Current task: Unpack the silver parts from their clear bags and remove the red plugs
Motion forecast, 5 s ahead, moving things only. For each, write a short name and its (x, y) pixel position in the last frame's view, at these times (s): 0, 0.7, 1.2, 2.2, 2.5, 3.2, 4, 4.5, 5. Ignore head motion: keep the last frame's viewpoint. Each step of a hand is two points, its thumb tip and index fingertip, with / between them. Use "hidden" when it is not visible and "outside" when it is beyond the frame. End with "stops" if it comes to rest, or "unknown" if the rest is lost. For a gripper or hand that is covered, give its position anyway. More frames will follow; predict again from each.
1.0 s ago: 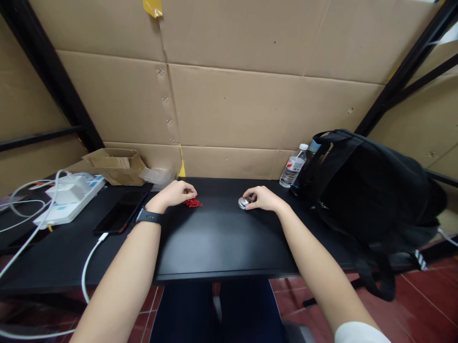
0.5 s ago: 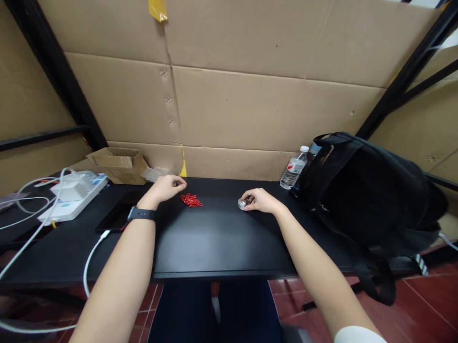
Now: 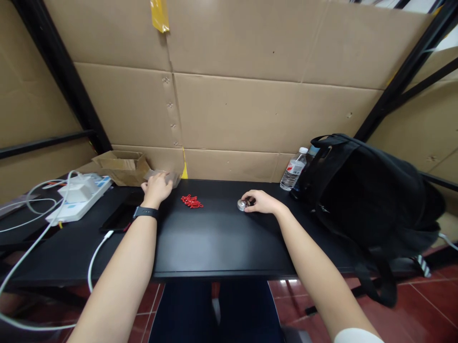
small clear plastic bag: (165, 177) (224, 191) (226, 189) (222, 189) stops
round silver disc: (243, 204) (243, 204) (244, 203) (243, 203) (243, 204) (240, 197) (227, 193) stops
small red plug: hidden hidden hidden hidden (201, 202) (218, 197) (223, 194) (224, 193) (226, 192)
left hand: (171, 180)/(170, 173) (225, 204)/(233, 201) (223, 204)/(230, 200) (205, 202)/(208, 199) (201, 207)/(202, 207) (218, 198)/(217, 201) (228, 196)/(228, 197) stops
right hand: (246, 211)/(242, 202) (244, 213)/(238, 199) (247, 213)/(241, 200) (244, 208)/(240, 199) (244, 210)/(240, 201) (242, 205)/(238, 193) (229, 204)/(229, 189) (228, 203)/(229, 188) (230, 196)/(230, 195)

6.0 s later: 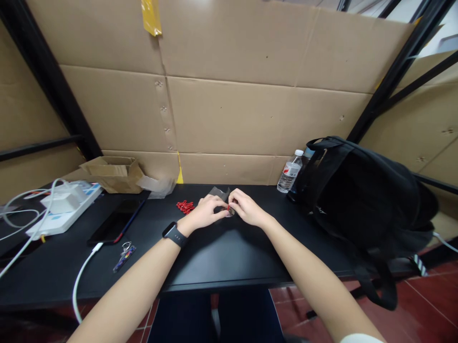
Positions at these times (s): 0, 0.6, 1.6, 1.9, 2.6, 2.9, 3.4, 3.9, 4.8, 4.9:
round silver disc: (230, 211) (225, 224) stops
round silver disc: hidden hidden (241, 208) (240, 207) (231, 198) (226, 199) stops
small red plug: (229, 208) (225, 223) stops
small red plug: hidden hidden hidden (204, 201) (219, 199) (223, 199) hidden hidden hidden (226, 199)
left hand: (229, 213)/(230, 212) (217, 219)/(221, 211) (194, 211)/(194, 213) (203, 201)/(203, 202) (221, 201)/(220, 200) (224, 200)/(224, 201) (224, 199)/(226, 200) (222, 199)/(224, 201) (224, 197)/(226, 199) (223, 196)/(226, 194)
right hand: (231, 204)/(232, 207) (231, 216)/(229, 215) (243, 216)/(238, 207) (243, 216)/(238, 207) (231, 207)/(229, 193) (225, 209)/(226, 193) (223, 208)/(227, 194) (225, 205)/(229, 201) (229, 201)/(229, 204) (229, 202)/(229, 205)

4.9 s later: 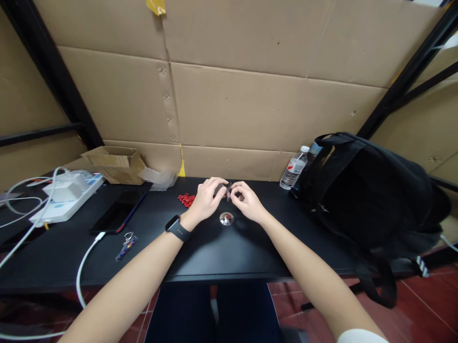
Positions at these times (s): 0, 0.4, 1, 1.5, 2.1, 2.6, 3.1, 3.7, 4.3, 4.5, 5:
small clear plastic bag: (222, 188) (222, 188) (222, 188) (222, 188) (222, 188) (222, 188) (222, 188) (223, 194) (219, 203) stops
round silver disc: (227, 218) (227, 218) (227, 218) (226, 219) (230, 196) (232, 198) (236, 190) (245, 184) (233, 209) (231, 213) (224, 210)
round silver disc: (228, 193) (225, 202) (218, 210) (219, 211) (222, 194) (227, 195) (234, 189) (244, 184) (233, 209) (231, 212) (223, 209)
small red plug: (227, 217) (227, 217) (227, 217) (228, 216) (231, 194) (234, 195) hidden hidden hidden hidden hidden
small red plug: (229, 193) (227, 200) (218, 207) (218, 208) hidden hidden (229, 189) (238, 185) hidden hidden hidden
left hand: (226, 190)/(229, 188) (227, 208)/(229, 200) (218, 207)/(218, 209) (221, 212)/(221, 212) (223, 195)/(223, 197) (229, 195)/(227, 197) (226, 192)/(227, 192) (225, 207)/(230, 201) (213, 224)/(224, 220) (213, 226)/(223, 224) (214, 227)/(224, 225)
right hand: (231, 196)/(232, 199) (231, 199)/(231, 201) (233, 211)/(229, 207) (230, 223)/(225, 220) (234, 195)/(232, 197) (232, 195)/(231, 192) (236, 191)/(234, 182) (242, 191)/(240, 179) (231, 219)/(233, 214) (230, 223)/(233, 218) (229, 217)/(225, 213)

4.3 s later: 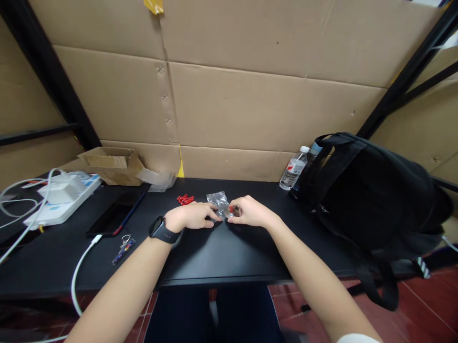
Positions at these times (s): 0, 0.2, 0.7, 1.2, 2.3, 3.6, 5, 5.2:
small clear plastic bag: (218, 204) (218, 207) (218, 205) (219, 209) (222, 199) (222, 203) (196, 178) (195, 180)
round silver disc: (233, 211) (230, 214) (223, 211) hidden hidden hidden hidden hidden
round silver disc: (233, 211) (230, 213) (222, 210) hidden hidden hidden hidden hidden
left hand: (211, 226)/(223, 221) (211, 227)/(222, 225) (212, 228)/(223, 227) (214, 228)/(222, 227) (213, 204)/(217, 187) (216, 201)/(219, 195) (195, 185)/(197, 185) (194, 201)/(195, 200)
right hand: (230, 221)/(232, 215) (229, 224)/(232, 220) (228, 218)/(224, 214) (224, 207)/(225, 205) (230, 203)/(229, 201) (227, 209)/(226, 201) (238, 205)/(237, 197) (242, 212)/(238, 201)

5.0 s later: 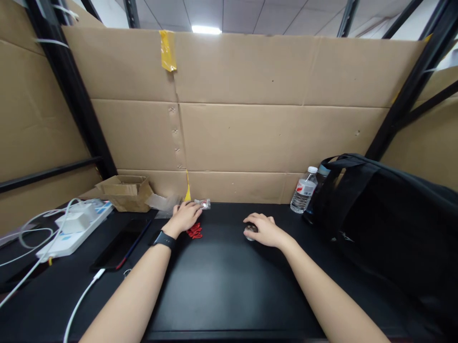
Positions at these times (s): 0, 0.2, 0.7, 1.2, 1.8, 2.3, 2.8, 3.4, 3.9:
round silver disc: (250, 231) (250, 232) (250, 233) (251, 232) (239, 225) (234, 225) (234, 224) (233, 223) (234, 229)
left hand: (200, 211)/(203, 211) (199, 230)/(200, 228) (202, 237)/(205, 240) (221, 232)/(222, 237) (229, 228)/(229, 229) (230, 223)/(231, 226) (229, 226)/(233, 227) (231, 223)/(233, 226) (236, 235)/(236, 230)
right hand: (246, 234)/(244, 224) (251, 242)/(246, 229) (253, 242)/(246, 229) (253, 242)/(248, 230) (239, 239)/(236, 219) (232, 240)/(233, 219) (230, 233)/(236, 225) (235, 225)/(236, 227) (239, 229)/(238, 231)

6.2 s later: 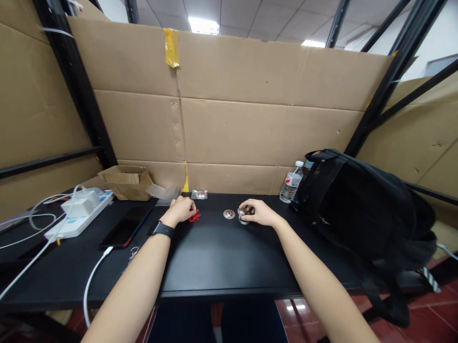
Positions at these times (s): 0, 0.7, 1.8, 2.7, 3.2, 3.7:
round silver disc: (242, 211) (234, 202) (229, 206) (230, 208) (231, 217) (226, 227)
small red plug: hidden (224, 202) (228, 207) (231, 209) (232, 215) (227, 223)
left hand: (194, 212)/(194, 213) (224, 204)/(222, 203) (226, 207)/(229, 206) (229, 206)/(231, 203) (229, 219)/(231, 216) (227, 225)/(227, 224)
right hand: (243, 219)/(240, 210) (233, 212)/(234, 197) (229, 215)/(233, 207) (232, 210)/(232, 212) (233, 217)/(234, 219) (229, 222)/(230, 223)

